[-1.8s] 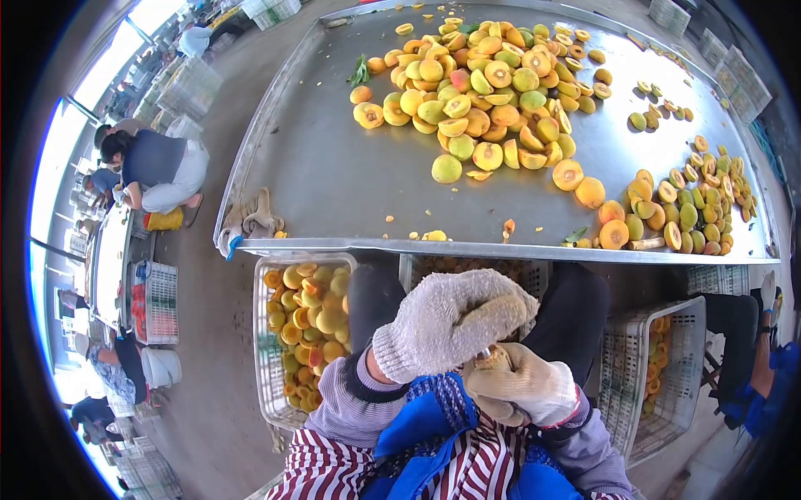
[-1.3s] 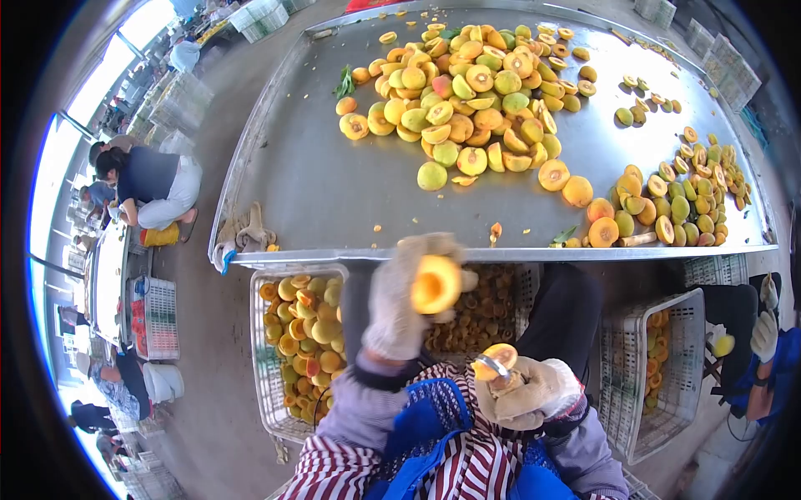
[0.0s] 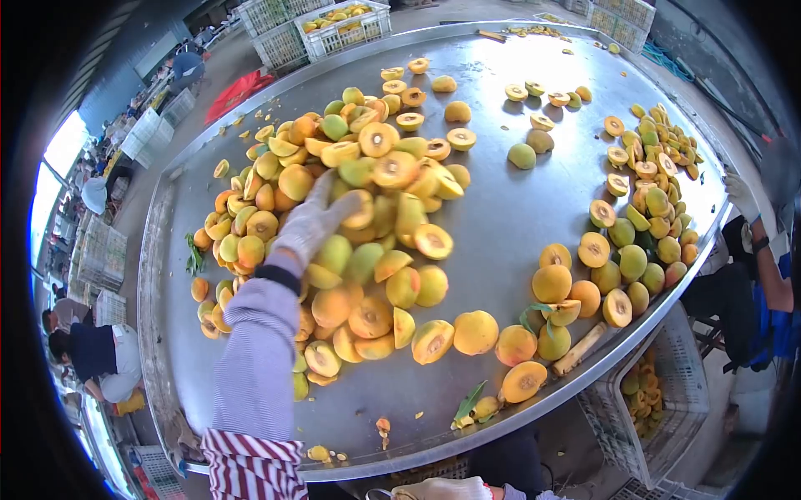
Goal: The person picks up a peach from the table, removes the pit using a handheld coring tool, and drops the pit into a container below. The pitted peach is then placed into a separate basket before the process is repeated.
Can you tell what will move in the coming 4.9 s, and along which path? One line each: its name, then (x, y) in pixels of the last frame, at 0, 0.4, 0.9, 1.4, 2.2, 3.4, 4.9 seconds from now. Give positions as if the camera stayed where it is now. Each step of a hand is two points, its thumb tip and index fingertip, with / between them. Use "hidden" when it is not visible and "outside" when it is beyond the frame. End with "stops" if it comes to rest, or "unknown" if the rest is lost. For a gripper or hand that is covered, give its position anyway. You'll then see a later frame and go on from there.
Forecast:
metal loop coring tool: (382, 495) (396, 496) (386, 495) (387, 490) (365, 489) outside outside
orange peach half: hidden hidden hidden hidden (210, 320) hidden outside
red-blushed peach half: hidden hidden hidden (302, 340) (340, 347) stops
left hand: (359, 199)/(330, 171) (504, 206)/(481, 175) (348, 349)/(340, 308) (246, 306)/(226, 278) (209, 286)/(195, 264) unknown

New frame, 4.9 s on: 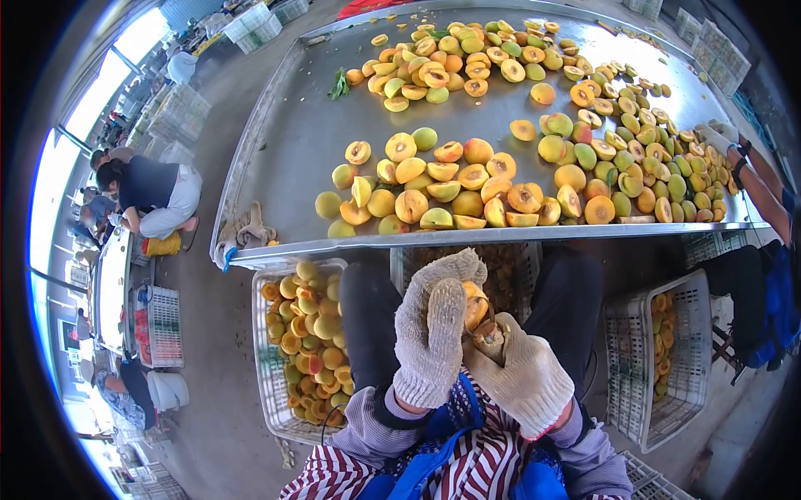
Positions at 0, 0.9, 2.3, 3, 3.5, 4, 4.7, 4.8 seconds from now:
metal loop coring tool: (486, 334) (486, 362) (480, 295) (458, 287) (457, 297) (461, 308) (488, 339) (490, 319)
orange peach half: (472, 305) (489, 336) hidden hidden hidden hidden hidden hidden
yellow peach half: (362, 191) (362, 191) (366, 191) (440, 275) (435, 281) (451, 294) (480, 304) (484, 306)
left hand: (447, 285)/(466, 263) (480, 295)/(499, 298) (366, 196)/(353, 170) (432, 276)/(439, 221) (387, 237)/(430, 224) (422, 246)/(448, 236) (499, 332)/(516, 292) (470, 251)/(506, 256)
right hand: (462, 353)/(485, 335) (463, 389)/(472, 403) (463, 317)/(474, 316) (437, 307)/(452, 298) (429, 319)/(446, 308) (433, 325)/(441, 321) (481, 361)/(476, 385) (495, 347)/(482, 366)

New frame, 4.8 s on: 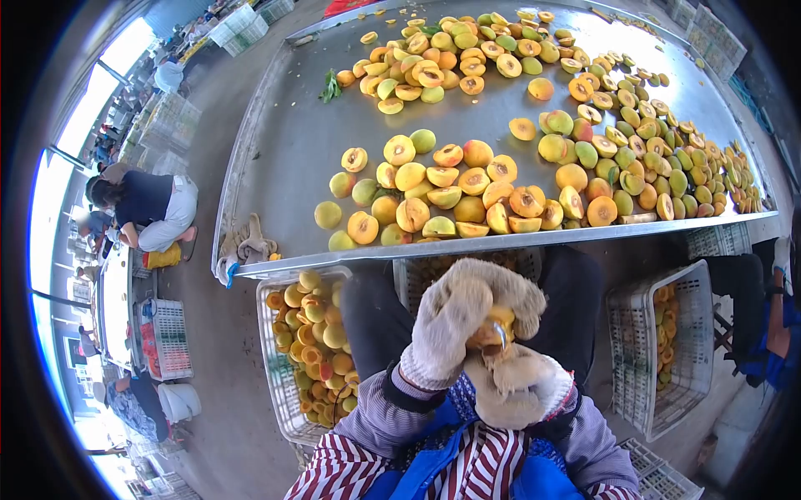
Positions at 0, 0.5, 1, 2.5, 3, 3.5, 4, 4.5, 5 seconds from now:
metal loop coring tool: (499, 346) (482, 309) (459, 318) (462, 342) (481, 333) (503, 345) (506, 346) (483, 333) (473, 303)
orange peach half: (363, 227) (363, 227) (372, 223) (463, 294) (477, 305) (509, 302) (507, 323) hidden hidden
left hand: (480, 292)/(515, 288) (330, 262)/(320, 248) (375, 226)/(364, 205) (434, 269)/(471, 259) (452, 286)/(476, 260) (494, 291)/(505, 269) (501, 287)/(525, 290) (371, 288)/(358, 265) (385, 212)/(390, 196)
right hand: (504, 374)/(493, 390) (477, 343)/(479, 352) (443, 339)/(451, 338) (437, 370)/(445, 363) (451, 349)/(456, 337) (466, 363)/(470, 372) (510, 375)/(497, 389) (476, 363)/(482, 373) (470, 329)/(476, 317)

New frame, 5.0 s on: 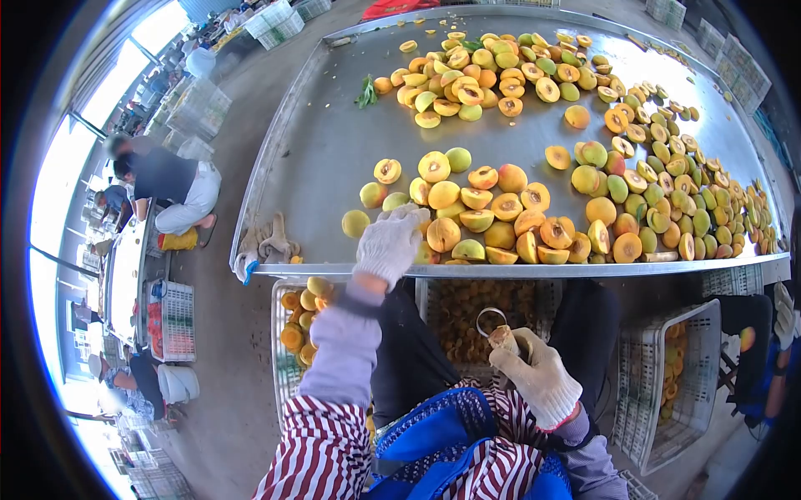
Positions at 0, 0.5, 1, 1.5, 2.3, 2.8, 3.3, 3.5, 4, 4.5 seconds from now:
metal loop coring tool: (498, 332) (506, 317) (487, 335) (495, 358) (519, 367) (524, 375) (529, 382) (524, 345) (510, 343) (501, 340)
golden peach half: (419, 220) (425, 209) (467, 310) (484, 336) (515, 331) (534, 379) (477, 318) hidden hidden hidden
orange peach half: (443, 234) (443, 234) (443, 234) (443, 234) (443, 234) (443, 234) (443, 234) (443, 234) (441, 224) (466, 286)
left hand: (418, 231)/(424, 215) (413, 196)/(429, 190) (457, 262)/(491, 283) (490, 301)/(488, 304) (515, 340)/(513, 292) (547, 393)/(563, 355) (450, 281)/(484, 277) (381, 267)/(359, 246) (441, 236)/(439, 205) (435, 246)/(481, 256)
right hand: (493, 359)/(499, 346) (496, 343)/(508, 321) (479, 356)/(496, 333) (479, 382)/(501, 370) (499, 380)/(497, 388) (526, 418)/(513, 442) (525, 414)/(520, 435) (512, 362)/(516, 374) (497, 362)/(501, 366) (483, 359)/(490, 355)

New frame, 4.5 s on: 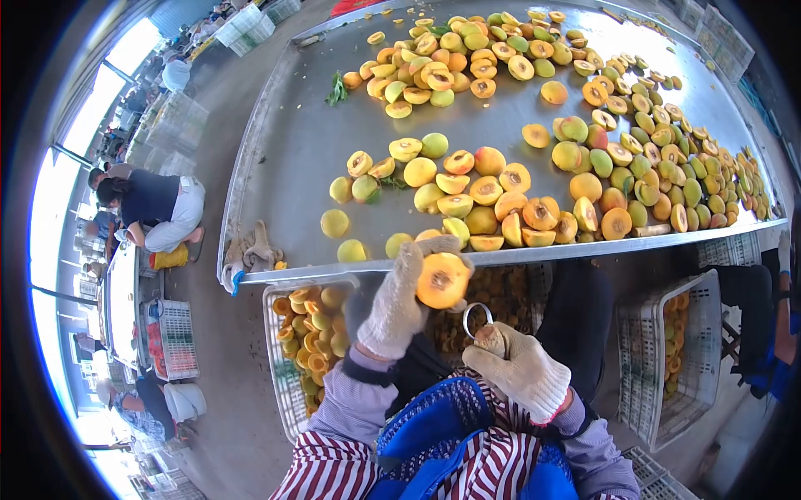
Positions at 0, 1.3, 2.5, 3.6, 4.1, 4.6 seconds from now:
metal loop coring tool: (486, 332) (520, 401) (493, 340) (508, 356) (513, 360) (524, 380)
orange peach half: (429, 237) (429, 237) (436, 227) (501, 339) (512, 342) (531, 361)
left hand: (403, 242)/(455, 246) (548, 374)/(553, 356) (440, 233)/(421, 217) (480, 328)/(511, 295) (510, 297)/(541, 307) (549, 334)/(544, 325)
right hand: (467, 354)/(475, 349) (520, 422)/(521, 442) (479, 363)/(483, 360) (484, 376)/(491, 367) (490, 381)/(499, 394) (509, 400)/(517, 418)

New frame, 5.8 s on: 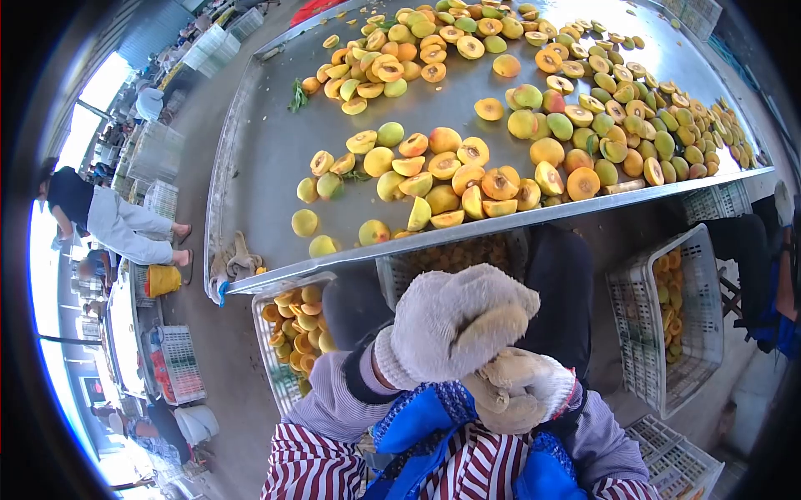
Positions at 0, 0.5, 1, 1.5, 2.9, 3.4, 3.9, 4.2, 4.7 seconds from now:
metal loop coring tool: (489, 355) (492, 350) (478, 351) (457, 314) (463, 310) (445, 317) (455, 339) (472, 351) hidden
orange peach half: hidden (499, 331) (465, 314) hidden hidden hidden hidden hidden hidden
yellow-green peach half: (419, 214) (419, 214) (419, 214) (413, 211) (434, 288) (411, 298) (433, 316) hidden hidden
left hand: (514, 339)/(515, 320) (489, 293)/(511, 294) (465, 292)/(490, 277) (419, 209)/(398, 205) (432, 291)/(436, 259) (381, 292)/(402, 242) (411, 307)/(424, 267) (455, 300)/(456, 269) (486, 363)/(498, 320)
right hand: (497, 373)/(489, 397) (499, 363)/(477, 380) (490, 386)/(487, 411) (445, 335)/(448, 337) (436, 323)/(456, 278) (420, 344)/(445, 326) (422, 364)/(429, 361) (434, 371)/(442, 381) (473, 399)/(463, 413)

